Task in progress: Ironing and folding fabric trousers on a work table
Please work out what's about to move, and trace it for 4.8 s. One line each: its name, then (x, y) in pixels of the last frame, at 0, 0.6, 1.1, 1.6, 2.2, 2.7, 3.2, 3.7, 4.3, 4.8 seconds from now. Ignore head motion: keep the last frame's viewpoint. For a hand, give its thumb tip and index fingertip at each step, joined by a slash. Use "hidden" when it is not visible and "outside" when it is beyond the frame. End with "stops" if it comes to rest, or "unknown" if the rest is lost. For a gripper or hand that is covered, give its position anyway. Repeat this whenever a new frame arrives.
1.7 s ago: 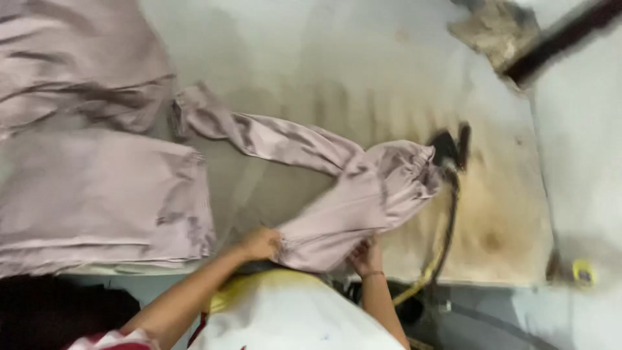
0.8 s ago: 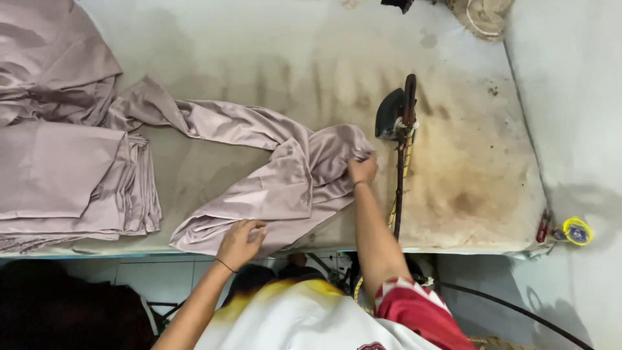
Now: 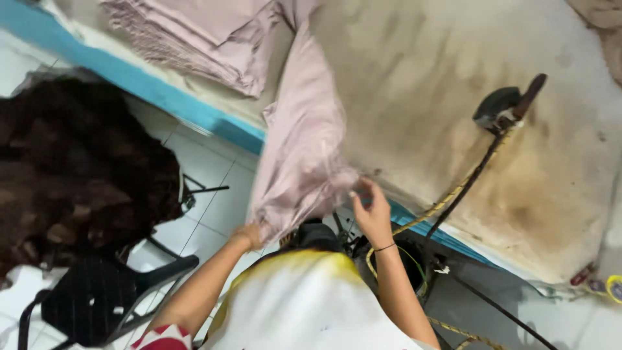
mauve satin trousers: (303, 146) (204, 241) (194, 191) (193, 154) (246, 218) (305, 342) (349, 290) (360, 290) (367, 257) (360, 239)
left hand: (271, 245)/(261, 229) (227, 161)/(217, 185) (194, 107)/(175, 162) unknown
right hand: (353, 194)/(361, 179) (314, 202)/(319, 181) (270, 192)/(263, 178) (316, 178)/(318, 171) (386, 239)/(385, 222) outside/(520, 346) (573, 327)/(570, 324) outside (602, 309)/outside (570, 285)/(599, 280)

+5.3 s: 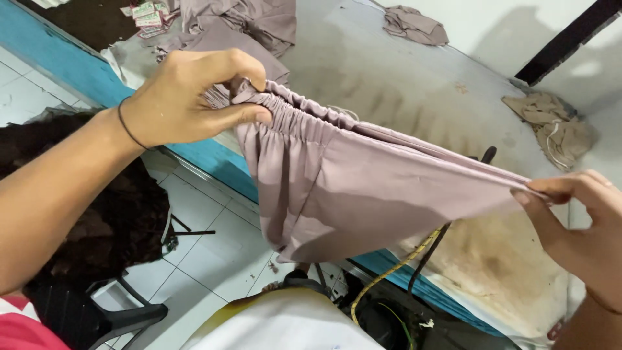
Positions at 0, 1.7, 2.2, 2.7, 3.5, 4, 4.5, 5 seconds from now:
mauve satin trousers: (355, 185) hidden hidden (511, 18) (378, 127) (374, 131) (374, 124) (376, 117)
black steam iron: (486, 157) (486, 157) (486, 157) (486, 157) (486, 157) (473, 178) (402, 163) (365, 176)

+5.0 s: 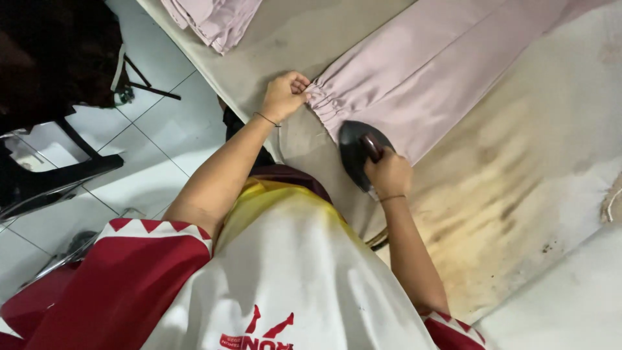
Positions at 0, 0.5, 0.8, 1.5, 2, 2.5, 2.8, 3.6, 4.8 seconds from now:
mauve satin trousers: (432, 68) (439, 66) (437, 56) stops
black steam iron: (363, 153) (358, 148) (352, 119) (369, 107) (440, 109) (469, 82) (481, 63) (447, 15) (422, 125)
left hand: (310, 95)/(309, 83) (300, 89)/(301, 79) (276, 72)/(274, 65) (307, 81)/(309, 70) (312, 92)/(307, 78) (313, 88)/(307, 74) (310, 87)/(305, 74) (307, 88)/(308, 78) (303, 88)/(299, 72)
right hand: (372, 158)/(382, 158) (362, 138)/(389, 132) (348, 111)/(380, 107) (370, 100)/(402, 99) (454, 102)/(451, 123) (486, 71)/(483, 94) (502, 47)/(503, 69) outside/(481, 17) (443, 122)/(462, 125)

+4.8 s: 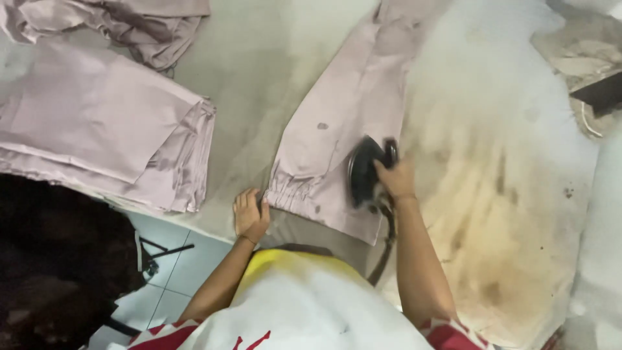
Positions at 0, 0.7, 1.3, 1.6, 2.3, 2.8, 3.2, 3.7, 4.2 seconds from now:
mauve satin trousers: (345, 117) (345, 117) (377, 61) (373, 51) (363, 111) (360, 116) (354, 123) stops
black steam iron: (369, 171) (459, 227) stops
left hand: (266, 200)/(258, 190) (269, 95)/(262, 90) (277, 74)/(265, 68) (275, 82)/(260, 72) (354, 85)/(354, 82) (312, 123)/(311, 119) (290, 148)/(291, 153) (328, 175)/(326, 167) (295, 161)/(296, 144)
right hand: (381, 161)/(398, 153) (461, 114)/(485, 118) outside (403, 9)/outside (391, 98)/(393, 89) (400, 154)/(405, 138) (392, 181)/(398, 166) (389, 180)/(392, 164) (396, 187)/(402, 174)

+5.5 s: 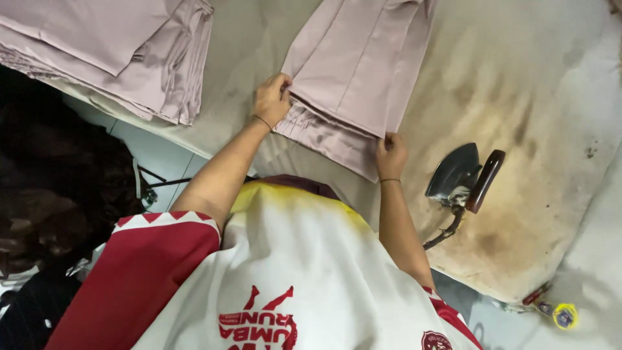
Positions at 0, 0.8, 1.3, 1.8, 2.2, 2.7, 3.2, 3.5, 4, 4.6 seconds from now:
mauve satin trousers: (355, 73) (352, 67) (352, 67) (390, 16) (361, 35) (359, 46) outside (360, 47) (350, 82) (347, 86)
left hand: (287, 91)/(291, 84) (343, 119)/(354, 106) (359, 122)/(371, 114) unknown
right hand: (383, 139)/(384, 135) (376, 80)/(389, 69) outside outside (406, 1)/outside outside outside outside (385, 139)/(383, 136) (367, 166)/(366, 160)

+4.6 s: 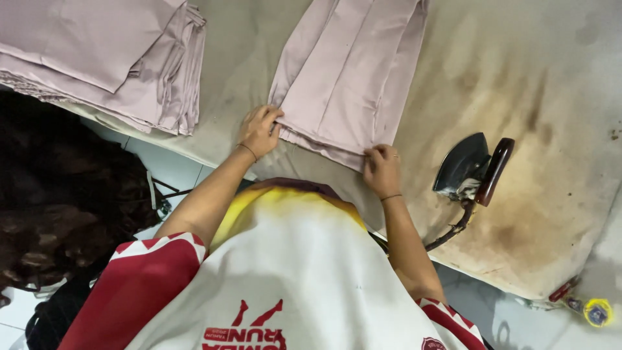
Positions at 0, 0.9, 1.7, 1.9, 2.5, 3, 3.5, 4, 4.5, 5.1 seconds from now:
mauve satin trousers: (345, 78) (350, 79) (347, 65) stops
black steam iron: (472, 170) (447, 154) (296, 125) (310, 120) (338, 136) (397, 19) outside outside (363, 96) (470, 113)
left hand: (279, 126)/(282, 114) (281, 123)/(279, 119) (223, 147)/(226, 146) (219, 147)/(222, 146) (254, 132)/(256, 125) (279, 141)/(286, 137) (288, 141)/(291, 126) (283, 143)/(288, 133) (278, 146)/(280, 131) outside
right hand: (371, 157)/(370, 151) (464, 152)/(468, 154) (296, 115)/(306, 109) (320, 117)/(329, 113) (342, 134)/(355, 103) outside/(415, 13) outside outside (374, 84)/(388, 95) (486, 101)/(524, 92)

